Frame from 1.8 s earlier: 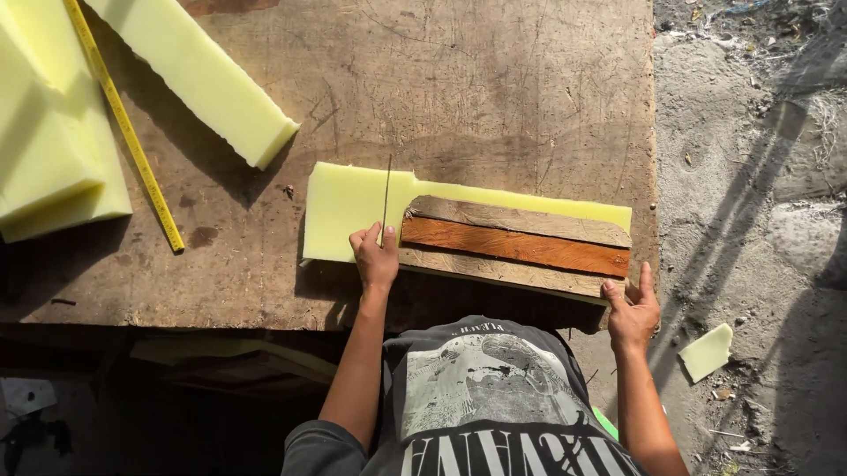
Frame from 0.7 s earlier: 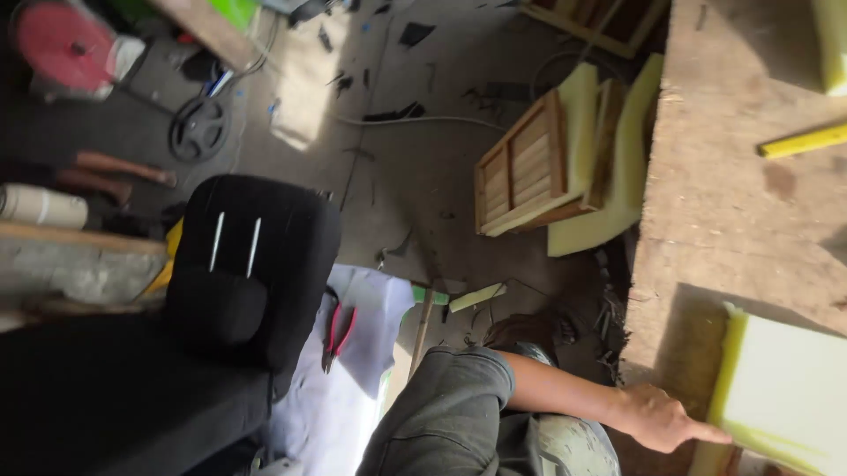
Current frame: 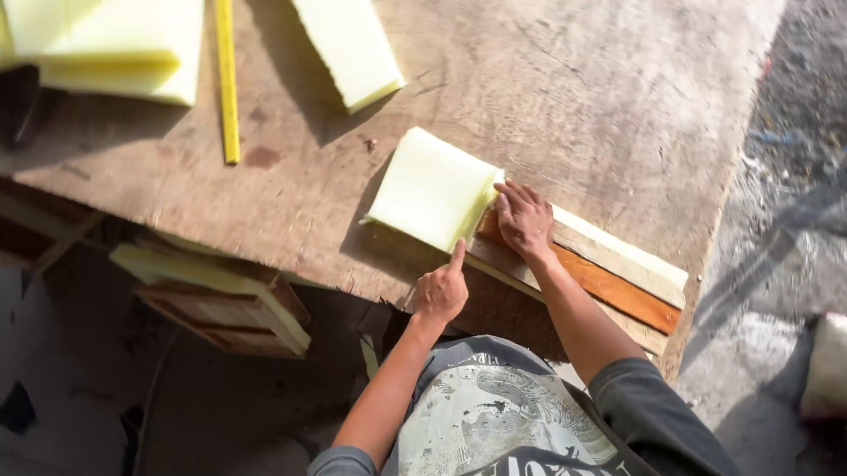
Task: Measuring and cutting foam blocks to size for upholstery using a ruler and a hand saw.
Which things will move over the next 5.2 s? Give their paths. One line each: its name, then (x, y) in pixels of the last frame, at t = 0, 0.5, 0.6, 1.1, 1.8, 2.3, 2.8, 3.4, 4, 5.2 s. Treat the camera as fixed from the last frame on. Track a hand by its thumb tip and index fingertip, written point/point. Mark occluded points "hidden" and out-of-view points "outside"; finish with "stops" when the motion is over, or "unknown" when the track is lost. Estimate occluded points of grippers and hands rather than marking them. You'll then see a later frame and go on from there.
hacksaw blade: (476, 214) (477, 212) (469, 229) (468, 227) (466, 233) (387, 287) (427, 169) (478, 172) (632, 254) (590, 259)
small slatted wooden panel: (582, 271) (577, 272) (577, 272) (577, 272) (577, 272) (577, 272) (591, 296) (567, 307) (582, 302) (582, 302)
foam pad for small panel: (556, 225) (581, 219) (581, 219) (581, 219) (581, 219) (581, 219) (596, 252) (565, 261) (553, 273) (553, 273)
square foam block: hidden hidden hidden hidden (434, 193) (434, 193) (401, 208) (427, 153) stops
left hand: (454, 273)/(462, 239) (450, 275)/(457, 241) (441, 290)/(449, 256) (441, 283)/(447, 251) (439, 284)/(448, 251) (363, 351)/(369, 335) (415, 242)/(388, 208) (453, 210)/(456, 200) (599, 251)/(569, 274) (536, 268)/(540, 260)
right hand: (500, 196)/(495, 184) (497, 197)/(491, 190) (497, 197)/(491, 190) (496, 197)/(493, 185) (494, 198)/(489, 189) (493, 198)/(490, 202) (483, 254)/(480, 246) (642, 270)/(662, 256) (669, 266)/(672, 250) (676, 258)/(664, 245)

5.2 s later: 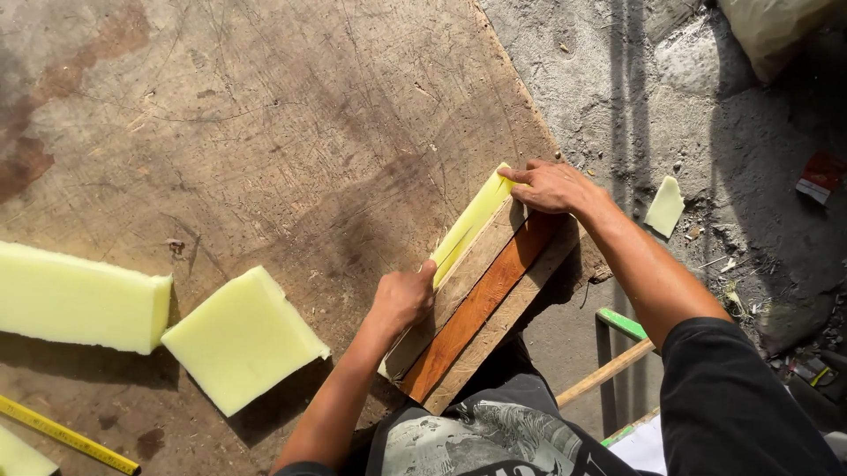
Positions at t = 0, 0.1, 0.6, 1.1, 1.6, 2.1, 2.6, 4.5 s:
hacksaw blade: (461, 238) (436, 265) (415, 293) (373, 357) (321, 402) (276, 441) (353, 321) (188, 472)
small slatted wooden panel: (482, 304) (482, 304) (482, 304) (482, 304) (482, 304) (482, 304) (482, 288) (323, 409)
foam pad for small panel: (457, 258) (457, 258) (457, 258) (457, 258) (457, 258) (457, 258) (449, 250) (305, 353)
thin foam strip: hidden hidden hidden hidden hidden (417, 272) (432, 240) (319, 264)
left hand: (427, 294)/(425, 282) (412, 310)/(411, 301) (388, 344)/(388, 336) (347, 401)/(348, 394) (352, 381)/(352, 377) outside (425, 364)/(401, 383) outside/(263, 473)
right hand: (512, 190)/(499, 174) (511, 191)/(497, 173) (509, 190)/(500, 174) (500, 184)/(497, 169) (490, 196)/(494, 168) (461, 226)/(443, 186) (431, 225)/(448, 217) (333, 322)/(354, 279)

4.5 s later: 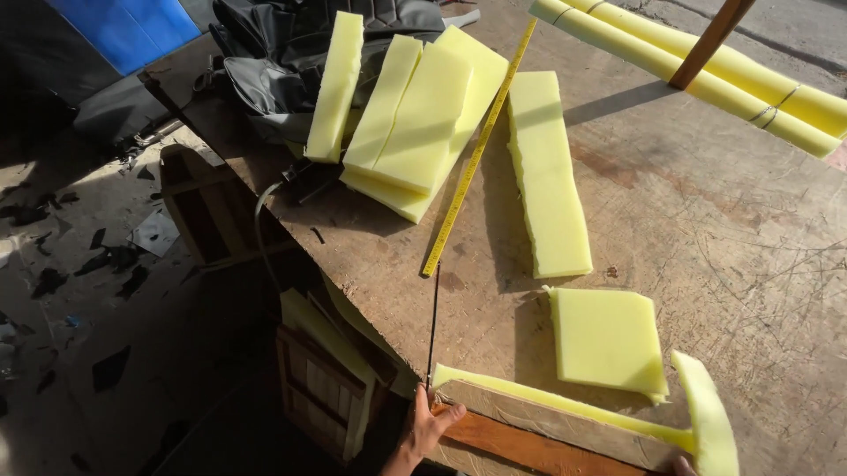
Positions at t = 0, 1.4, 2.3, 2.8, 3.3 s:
hacksaw blade: (434, 324) (298, 130) (377, 194) (452, 256) (505, 283)
small slatted wooden panel: (549, 447) (369, 264) (360, 241) stops
foam pad for small panel: (556, 403) (388, 231) (375, 207) stops
square foam block: (607, 340) (583, 330) (469, 215) (477, 213) (477, 213)
thin foam strip: (708, 416) (582, 304) (572, 185) (583, 266) (595, 354)
long foam slab: (549, 175) (549, 175) (549, 175) (588, 233) (639, 311)
left hand: (461, 404)/(419, 384) (313, 195)/(292, 187) unknown
right hand: (650, 441)/(686, 450) (576, 340)/(619, 371) (560, 235)/(602, 229) unknown

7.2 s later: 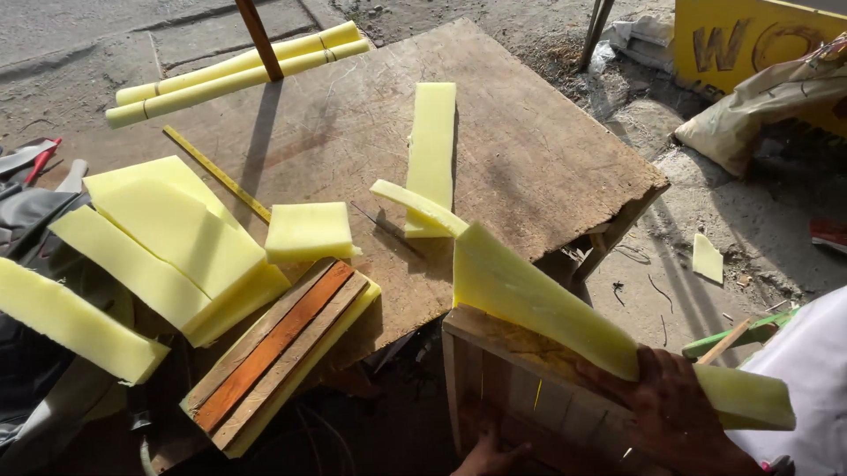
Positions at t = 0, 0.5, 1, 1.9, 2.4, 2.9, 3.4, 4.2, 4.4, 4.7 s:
long foam slab: (431, 156) (431, 156) (431, 156) (431, 156) (433, 132) (397, 37) (525, 245) (553, 189) (551, 198) (557, 162)
large slatted wooden seat base: (569, 403) (748, 283) (574, 33) (555, 171) stops
large foam sheet: (596, 331) (828, 64) outside hidden hidden hidden (443, 98) stops
left hand: (532, 443)/(492, 415) (673, 294)/(631, 254) (614, 54)/(600, 54) (490, 224)/(463, 238) (423, 208)/(389, 233) (379, 144)/(348, 128) (459, 357)/(425, 345) (443, 220)/(418, 238) (427, 235)/(417, 247) (424, 217)/(415, 213)
right hand: (631, 415)/(580, 363) outside/(846, 159) outside unknown

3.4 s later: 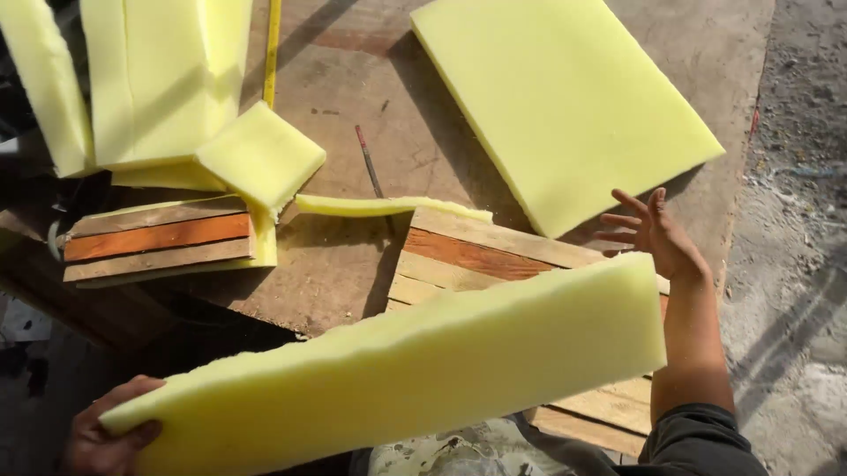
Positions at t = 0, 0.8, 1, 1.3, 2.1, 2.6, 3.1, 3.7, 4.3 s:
hacksaw blade: (373, 178) (373, 178) (373, 178) (373, 178) (373, 170) (338, 275) (402, 254) (390, 279) (391, 288)
thin foam strip: (393, 206) (393, 206) (393, 206) (393, 206) (393, 206) (331, 253) (419, 183) stops
long foam slab: (397, 370) (539, 331) (547, 328) (540, 328) (531, 320) (541, 322) stops
left hand: (160, 429)/(156, 388) (388, 256)/(362, 245) (358, 256)/(349, 255) (384, 232)/(388, 217) (361, 229)/(352, 222) (328, 305)/(341, 318) (388, 313)/(389, 312) (383, 314)/(383, 316) (382, 333)/(379, 334)
right hand: (662, 191)/(623, 193) (686, 379)/(712, 373) (698, 381)/(732, 375) (594, 321)/(637, 309) (407, 278)/(430, 250) (420, 283)/(426, 254) (420, 283)/(405, 256) (427, 287)/(393, 262) (434, 289)/(388, 263)

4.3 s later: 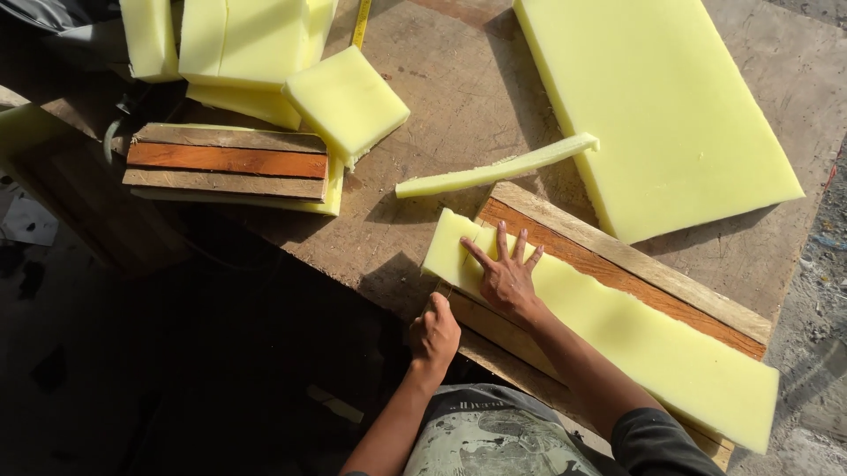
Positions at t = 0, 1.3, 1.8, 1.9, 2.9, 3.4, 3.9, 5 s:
hacksaw blade: (463, 264) (343, 249) (356, 245) (349, 253) (376, 241) (376, 233) (368, 242) (354, 209)
small slatted wooden panel: (226, 160) (226, 160) (226, 160) (226, 160) (226, 160) (226, 160) (226, 160) (270, 189)
foam pad for small panel: (258, 202) (258, 202) (258, 202) (258, 202) (258, 202) (258, 202) (258, 202) (293, 164)
small foam block: hidden (376, 247) (381, 255) (383, 257) (387, 238) (390, 240) (393, 242) (413, 176)
left hand: (445, 307)/(441, 307) (321, 291)/(326, 288) (332, 287)/(334, 285) (315, 305)/(318, 303) (356, 280)/(361, 275) (360, 266)/(366, 262) (349, 273)/(353, 270) (141, 120)/(133, 104)
right hand: (503, 275)/(464, 239) (379, 260)/(390, 245) (383, 273)/(370, 236) (384, 274)/(369, 236) (388, 261)/(380, 237) (396, 266)/(384, 240) (403, 270)/(395, 234) (400, 172)/(434, 185)

